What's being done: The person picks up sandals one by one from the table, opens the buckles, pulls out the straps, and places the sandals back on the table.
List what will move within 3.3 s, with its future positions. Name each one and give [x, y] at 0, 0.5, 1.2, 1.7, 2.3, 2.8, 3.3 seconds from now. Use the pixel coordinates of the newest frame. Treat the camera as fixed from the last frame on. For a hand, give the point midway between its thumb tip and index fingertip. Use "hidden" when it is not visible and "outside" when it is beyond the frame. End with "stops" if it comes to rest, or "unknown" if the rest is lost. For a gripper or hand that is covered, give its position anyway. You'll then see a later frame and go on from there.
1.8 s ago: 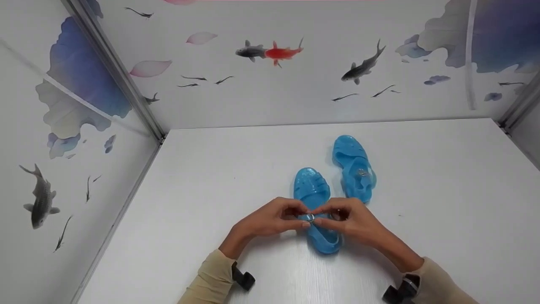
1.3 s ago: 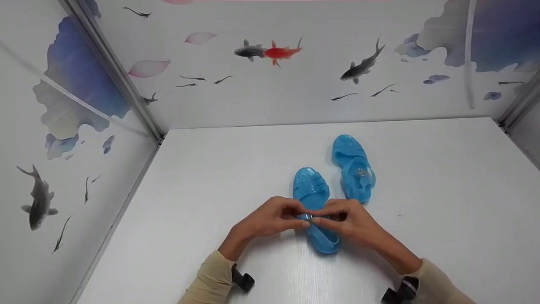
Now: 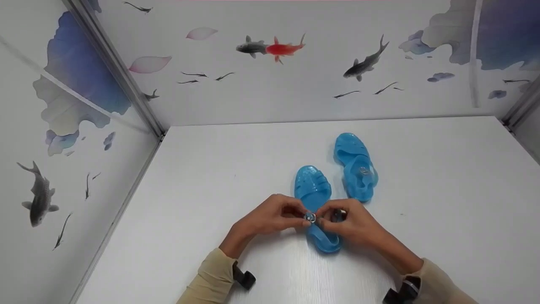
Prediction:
right hand: [321, 221] [322, 216] [316, 216] [318, 215] [323, 212] [327, 199] [332, 204]

